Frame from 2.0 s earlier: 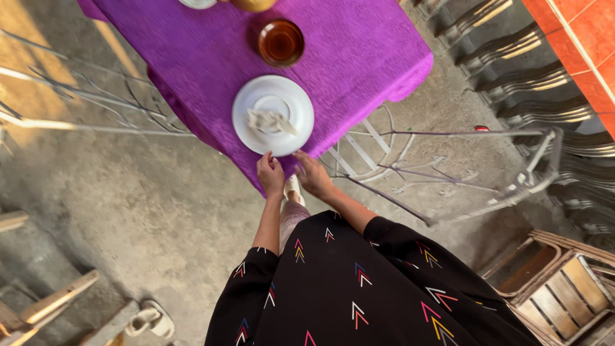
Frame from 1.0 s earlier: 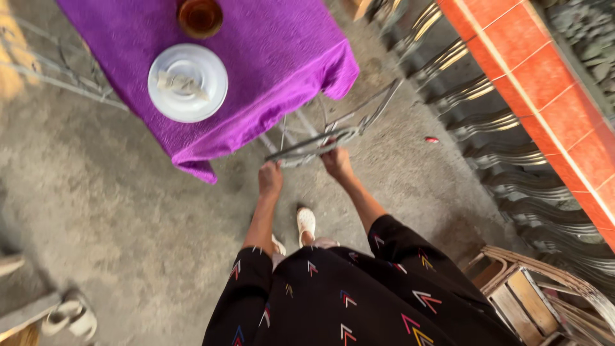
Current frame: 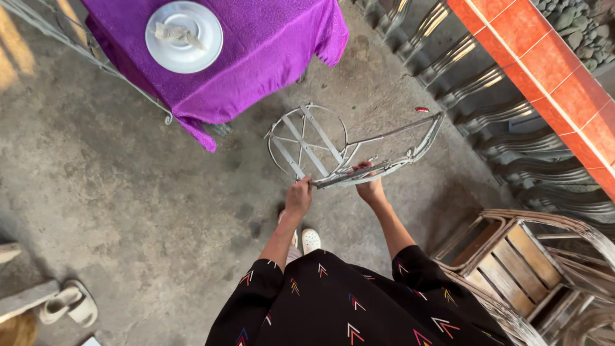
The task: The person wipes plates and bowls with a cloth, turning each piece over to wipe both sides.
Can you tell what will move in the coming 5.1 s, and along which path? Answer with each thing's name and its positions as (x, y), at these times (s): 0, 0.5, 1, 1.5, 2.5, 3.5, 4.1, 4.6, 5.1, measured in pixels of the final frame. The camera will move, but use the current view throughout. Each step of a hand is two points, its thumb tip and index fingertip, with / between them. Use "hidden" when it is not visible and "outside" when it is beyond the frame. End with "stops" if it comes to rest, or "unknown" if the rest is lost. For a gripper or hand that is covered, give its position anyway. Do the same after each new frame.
thin white cloth: (177, 36) (177, 36) (177, 36) (177, 36) (208, 14) (237, 33) (245, 51) (240, 47) (239, 37)
left hand: (312, 180)/(313, 174) (261, 159)/(257, 151) (216, 124)/(215, 122) (180, 71)/(157, 70) (194, 79)/(187, 92) (234, 58)/(236, 58) (237, 63)/(235, 57) (222, 58)/(226, 58) (246, 55)/(233, 45)
right hand: (351, 167)/(359, 159) (268, 163)/(266, 159) (255, 82)/(252, 80) (192, 79)/(190, 59) (227, 43)/(229, 46) (251, 35)/(247, 39) (248, 55)/(244, 49) (266, 28)/(265, 28) (252, 43)/(248, 44)

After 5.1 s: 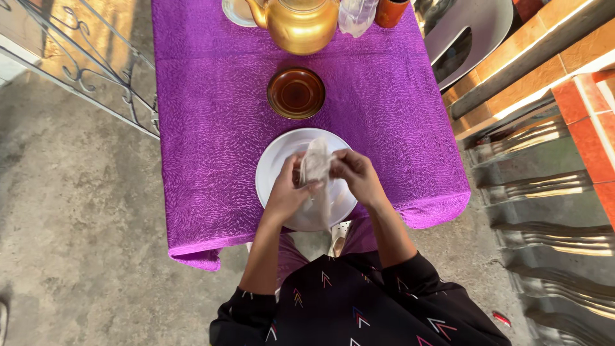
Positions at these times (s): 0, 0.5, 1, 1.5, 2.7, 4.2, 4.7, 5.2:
white deep plate: (307, 179) (307, 179) (307, 179) (318, 179) (320, 174) (316, 161) (320, 169) (305, 141)
thin white cloth: (316, 171) (313, 176) (323, 162) (318, 168) (336, 157) (376, 127) (346, 142) (319, 198)
left hand: (317, 180)/(307, 157) (286, 153)/(288, 146) (286, 172)/(251, 164) (288, 166)/(263, 162) (261, 178)/(282, 172) (248, 189)/(268, 173) (259, 190)/(284, 176) (234, 185)/(258, 162)
right hand: (335, 162)/(330, 160) (327, 179)/(334, 173) (316, 188)/(318, 176) (305, 202)/(312, 167) (309, 214)/(325, 177) (347, 171)/(356, 135) (327, 162)/(342, 126) (299, 222)/(312, 180)

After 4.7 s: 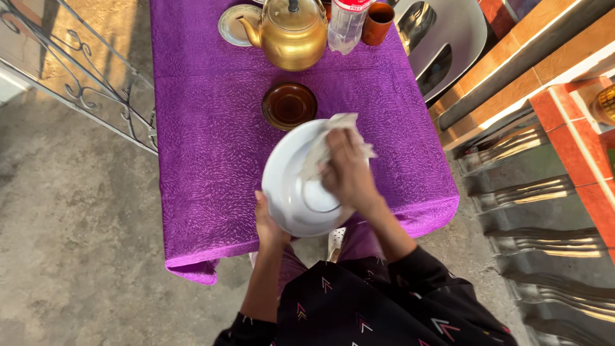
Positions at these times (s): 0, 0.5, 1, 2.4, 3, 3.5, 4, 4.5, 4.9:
white deep plate: (314, 178) (298, 150) (311, 165) (331, 178) (311, 171) (296, 161) (324, 169) (315, 178) (316, 184)
thin white cloth: (336, 144) (314, 200) (301, 189) (288, 185) (351, 175) (351, 153) (276, 162) (317, 116) (313, 152)
left hand: (257, 195)/(280, 184) (233, 189)/(256, 168) (251, 193)/(270, 180) (267, 185)/(290, 177) (244, 194)/(270, 174) (239, 187)/(261, 166) (264, 174)/(290, 174) (266, 191)/(288, 185) (258, 195)/(283, 197)
right hand: (319, 163)/(332, 130) (295, 224)/(306, 182) (304, 208)/(305, 175) (313, 204)/(294, 171) (314, 221)/(321, 186) (339, 179)/(350, 141) (285, 200)/(282, 158) (324, 138)/(319, 107) (332, 130)/(313, 122)

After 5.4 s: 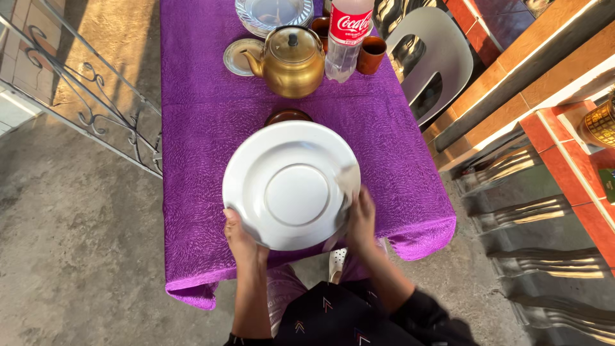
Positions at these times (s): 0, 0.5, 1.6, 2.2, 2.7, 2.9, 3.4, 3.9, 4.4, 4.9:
white deep plate: (291, 185) (326, 235) (280, 187) (320, 243) (297, 173) (302, 181) (320, 234) (290, 195) (299, 226) (283, 184)
thin white cloth: (347, 187) (315, 210) (348, 208) (313, 220) (343, 220) (365, 198) (326, 216) (339, 248) (349, 198) (323, 229)
left hand: (232, 212)/(247, 203) (283, 224)/(289, 232) (218, 223)/(227, 204) (281, 235)/(287, 233) (245, 215)/(256, 195) (233, 205)/(257, 190) (287, 237)/(286, 241) (234, 222)/(253, 203) (248, 227)/(250, 239) (234, 219)/(249, 199)
right hand: (354, 183)/(343, 183) (329, 208)/(330, 206) (349, 201)/(342, 202) (324, 228)/(320, 227) (331, 236)/(327, 226) (364, 206)/(354, 199) (337, 219)/(337, 211) (330, 238)/(329, 231) (346, 204)/(343, 204) (317, 230)/(324, 215)

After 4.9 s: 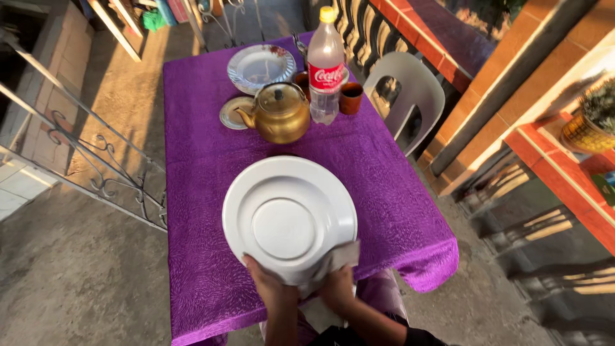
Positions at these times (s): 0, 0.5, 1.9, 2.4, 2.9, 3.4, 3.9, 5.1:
white deep plate: (289, 221) (326, 264) (293, 214) (312, 260) (281, 226) (320, 278) (300, 236) (323, 247)
thin white cloth: (332, 263) (309, 248) (329, 260) (337, 233) (351, 248) (314, 272) (356, 268) (360, 212)
left hand: (244, 258)/(257, 237) (293, 266)/(288, 272) (248, 247)/(267, 227) (263, 257)/(271, 256) (226, 258)/(237, 244) (289, 275)/(290, 273) (241, 265)/(260, 241) (274, 249)/(277, 249)
right hand: (327, 264)/(332, 248) (323, 247)/(311, 239) (337, 236)/(335, 233) (343, 249)/(340, 242) (339, 233)/(328, 219) (328, 257)/(330, 248) (348, 234)/(340, 223) (360, 211)/(352, 203)

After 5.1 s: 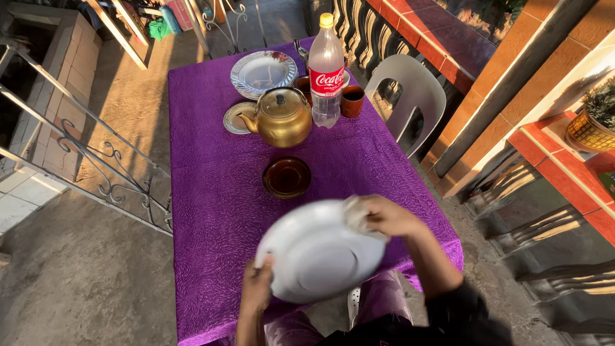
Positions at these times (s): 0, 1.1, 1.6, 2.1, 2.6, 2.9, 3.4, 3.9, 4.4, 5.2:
white deep plate: (321, 252) (328, 291) (289, 233) (325, 286) (298, 240) (306, 264) (298, 221) (328, 283) (301, 227) (302, 214)
thin white cloth: (357, 215) (312, 282) (343, 275) (314, 286) (363, 260) (365, 252) (343, 263) (308, 282) (364, 255) (326, 282)
left hand: (271, 255)/(275, 256) (287, 288)/(290, 284) (225, 278)/(241, 248) (298, 288)/(304, 286) (234, 270)/(251, 255) (253, 255)/(260, 262) (250, 259)/(252, 239) (296, 281)/(302, 276) (243, 263)/(247, 246) (246, 254)/(251, 240)
right hand: (356, 214)/(348, 206) (335, 285)/(329, 280) (329, 269)/(326, 259) (330, 282)/(324, 274) (350, 257)/(345, 251) (352, 252)/(357, 252) (344, 260)/(343, 243) (328, 277)/(324, 266) (357, 226)/(352, 224) (323, 278)/(318, 281)

